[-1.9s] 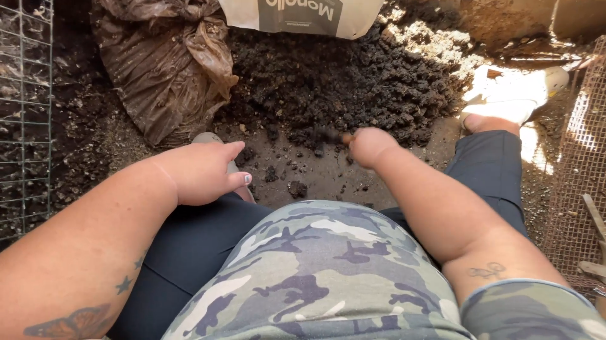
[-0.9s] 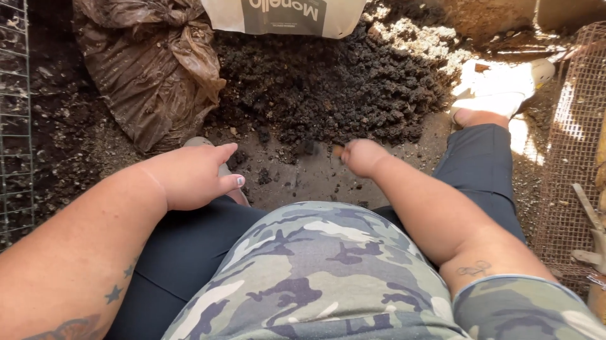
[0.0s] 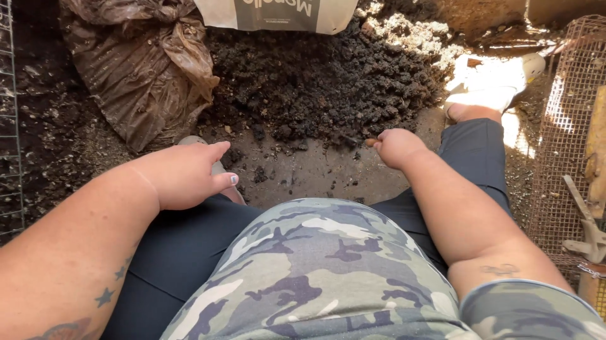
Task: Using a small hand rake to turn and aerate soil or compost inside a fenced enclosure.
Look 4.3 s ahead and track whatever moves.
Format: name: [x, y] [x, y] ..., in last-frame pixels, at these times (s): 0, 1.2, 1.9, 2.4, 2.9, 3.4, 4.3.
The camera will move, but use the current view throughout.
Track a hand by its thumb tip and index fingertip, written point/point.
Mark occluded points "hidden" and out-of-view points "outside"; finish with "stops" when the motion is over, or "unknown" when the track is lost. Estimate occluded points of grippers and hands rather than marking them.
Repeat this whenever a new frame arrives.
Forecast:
small hand rake with wooden handle: [365, 143] [348, 176] [340, 129] [294, 112] [295, 96] [307, 58] [310, 104]
left hand: [236, 172]/[225, 144] [235, 168]/[224, 139] [242, 175]/[234, 146] [224, 176]/[219, 149] [223, 178]/[219, 150] [226, 178]/[221, 150] [230, 177]/[221, 150]
right hand: [375, 147]/[380, 144] [359, 176]/[362, 173] [349, 135]/[353, 129] [306, 122]/[309, 113] [308, 115]/[311, 102] [318, 83]/[322, 66] [323, 136]/[323, 123]

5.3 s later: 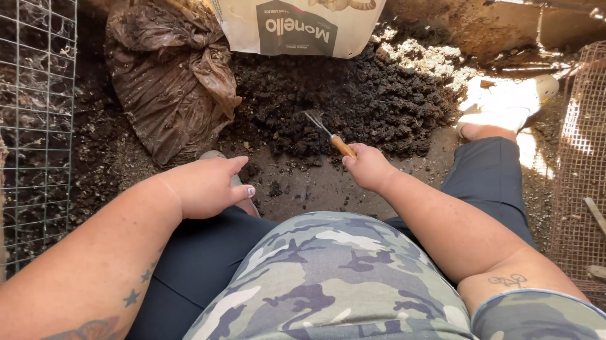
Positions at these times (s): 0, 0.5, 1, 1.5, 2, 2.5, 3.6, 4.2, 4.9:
small hand rake with wooden handle: [333, 138] [345, 137] [358, 129] [394, 133] [408, 143] [413, 143] [408, 110] [423, 137] [406, 128]
right hand: [342, 162]/[347, 151] [353, 165]/[356, 154] [369, 160]/[364, 155] [395, 155]/[397, 137] [407, 162]/[407, 147] [417, 164]/[421, 149] [415, 130]/[414, 112] [424, 159]/[429, 150] [400, 156]/[404, 153]

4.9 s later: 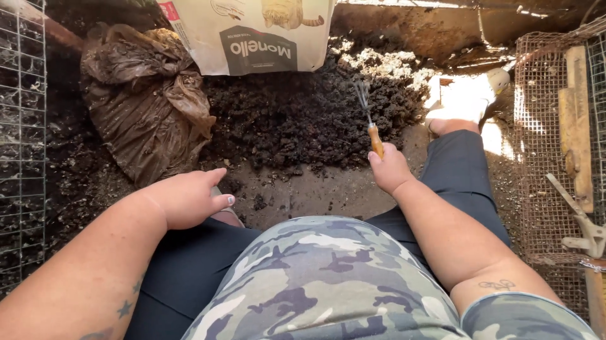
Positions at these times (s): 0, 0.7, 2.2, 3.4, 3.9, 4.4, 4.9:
small hand rake with wooden handle: [372, 127] [371, 145] [306, 182] [341, 192] [316, 166] [330, 184] [330, 189]
left hand: [231, 195]/[222, 171] [234, 194]/[224, 170] [219, 193]/[211, 173] [228, 193]/[217, 168] stops
right hand: [370, 154]/[375, 152] [377, 160]/[376, 146] [314, 185]/[322, 182] [360, 198]/[358, 194] [342, 186]/[333, 167] [366, 195]/[332, 180] [363, 194]/[331, 188]

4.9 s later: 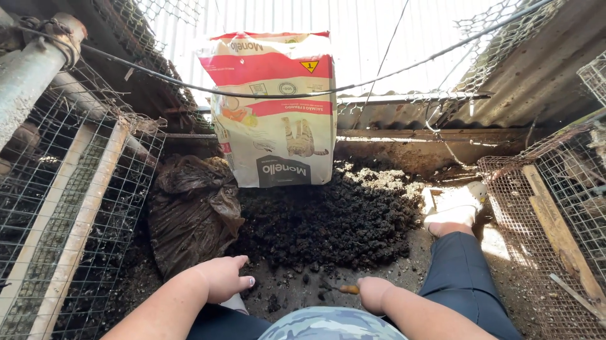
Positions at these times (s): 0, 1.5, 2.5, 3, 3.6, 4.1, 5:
small hand rake with wooden handle: [341, 289] [338, 290] [324, 251] [327, 252] [339, 267] [346, 217] [276, 213]
right hand: [372, 294]/[342, 288] [350, 298]/[364, 298] [332, 257]/[336, 251] [336, 257]/[341, 253] [343, 278]/[346, 275] [355, 231]/[357, 223] [291, 225]/[280, 213]

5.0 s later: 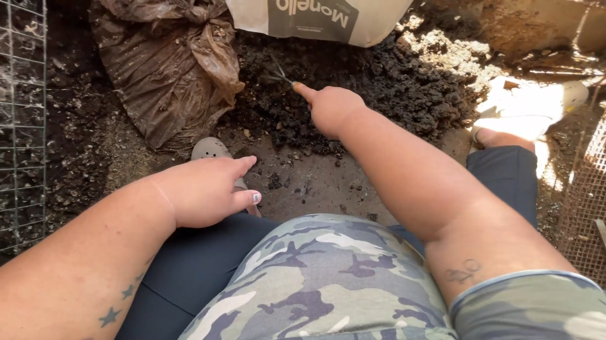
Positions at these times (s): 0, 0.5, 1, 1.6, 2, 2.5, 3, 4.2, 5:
small hand rake with wooden handle: [294, 85] [352, 113] [399, 129] [428, 108] [414, 115] [571, 70] [409, 120] [423, 119] [343, 132]
right hand: [316, 109]/[300, 85] [362, 134]/[359, 114] [406, 149]/[413, 135] [416, 134]/[413, 144] [409, 140]/[406, 152] [507, 117]/[515, 108] [400, 151]/[400, 152] [408, 145]/[412, 142] [355, 152]/[356, 136]

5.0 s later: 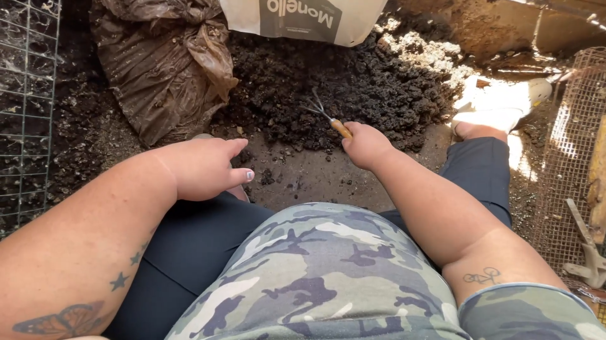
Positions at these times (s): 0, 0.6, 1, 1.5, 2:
small hand rake with wooden handle: [333, 122] [393, 110] [362, 108] [328, 125] [388, 96]
right hand: [345, 140]/[346, 126] [389, 135]/[395, 119] [372, 133]/[363, 115] [342, 143]/[338, 127] [388, 122]/[392, 109]

